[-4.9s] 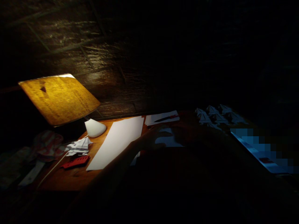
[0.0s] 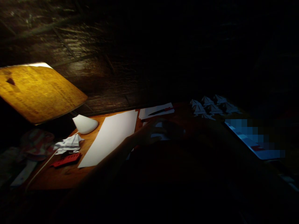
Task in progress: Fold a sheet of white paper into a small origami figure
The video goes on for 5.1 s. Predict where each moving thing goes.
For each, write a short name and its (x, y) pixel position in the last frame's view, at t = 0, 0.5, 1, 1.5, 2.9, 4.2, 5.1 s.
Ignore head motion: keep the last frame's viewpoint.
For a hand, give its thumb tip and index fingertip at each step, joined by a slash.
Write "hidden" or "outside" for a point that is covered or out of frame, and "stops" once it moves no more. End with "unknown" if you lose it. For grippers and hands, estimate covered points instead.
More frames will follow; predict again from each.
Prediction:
left hand: (160, 139)/(168, 134) (160, 139)/(168, 135) (161, 140)/(169, 133) (160, 139)/(169, 131) (160, 135)/(167, 125) stops

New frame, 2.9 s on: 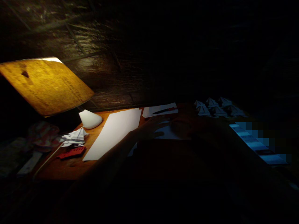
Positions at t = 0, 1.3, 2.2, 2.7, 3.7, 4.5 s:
right hand: (185, 136)/(171, 123) (175, 125)/(172, 123) (175, 124)/(172, 123) (176, 125)/(172, 123) (179, 128)/(172, 122) (170, 142)/(176, 122)

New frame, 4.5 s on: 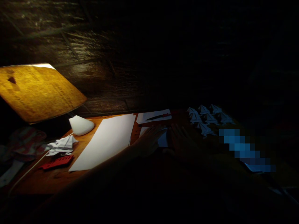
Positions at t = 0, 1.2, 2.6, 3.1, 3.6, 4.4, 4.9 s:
small white paper sheet: (162, 138) (161, 137) (155, 137) (158, 138) (154, 138) (163, 141) (164, 140)
left hand: (155, 144)/(167, 130) (163, 148)/(163, 130) (146, 128)/(146, 122) (144, 122)/(143, 124) (138, 121)/(136, 123) (155, 135)/(160, 126) (161, 143)/(164, 131)
right hand: (163, 150)/(170, 129) (166, 148)/(169, 130) (173, 138)/(173, 129) (174, 131)/(177, 132) (173, 131)/(176, 134) (178, 131)/(180, 133) (174, 135)/(174, 130)

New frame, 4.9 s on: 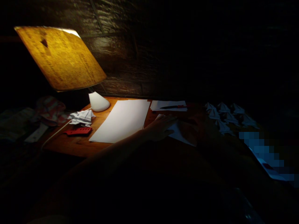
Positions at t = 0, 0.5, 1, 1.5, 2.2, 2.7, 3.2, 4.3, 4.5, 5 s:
right hand: (188, 126)/(189, 121) (182, 136)/(178, 123) (183, 135)/(179, 123) (173, 140)/(174, 122) (173, 138)/(174, 122) (174, 137)/(176, 121) (186, 134)/(185, 122) (175, 140)/(180, 121) (175, 138)/(179, 123) (175, 135)/(178, 124)

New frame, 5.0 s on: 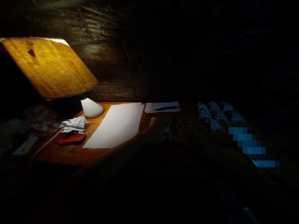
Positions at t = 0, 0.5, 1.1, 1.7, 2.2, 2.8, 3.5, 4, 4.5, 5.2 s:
left hand: (170, 133)/(173, 122) (170, 133)/(173, 121) (170, 134)/(174, 120) (167, 132)/(170, 124) (168, 131)/(167, 123) (169, 131)/(164, 121) (170, 130)/(157, 121) (170, 131)/(164, 116) (170, 138)/(174, 121) (169, 135)/(172, 121)
right hand: (170, 136)/(172, 124) (170, 135)/(173, 124) (170, 132)/(174, 125) (169, 130)/(175, 123) (174, 131)/(177, 123) (173, 132)/(183, 123) (173, 131)/(185, 124) (175, 131)/(187, 122) (170, 134)/(173, 120) (171, 132)/(174, 120)

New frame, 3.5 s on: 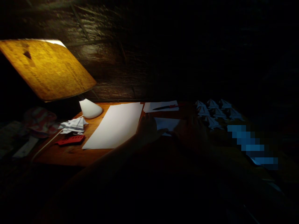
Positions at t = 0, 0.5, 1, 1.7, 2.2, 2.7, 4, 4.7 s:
left hand: (168, 129)/(156, 120) (169, 130)/(162, 116) (168, 137)/(173, 120) (168, 134)/(171, 120) (168, 131)/(171, 123) (168, 131)/(169, 122) (165, 129)/(163, 123) (164, 127)/(154, 121)
right hand: (172, 130)/(184, 122) (173, 130)/(185, 120) (168, 133)/(171, 119) (170, 131)/(173, 119) (167, 131)/(172, 123) (168, 131)/(172, 122) (168, 129)/(177, 124) (174, 125)/(184, 126)

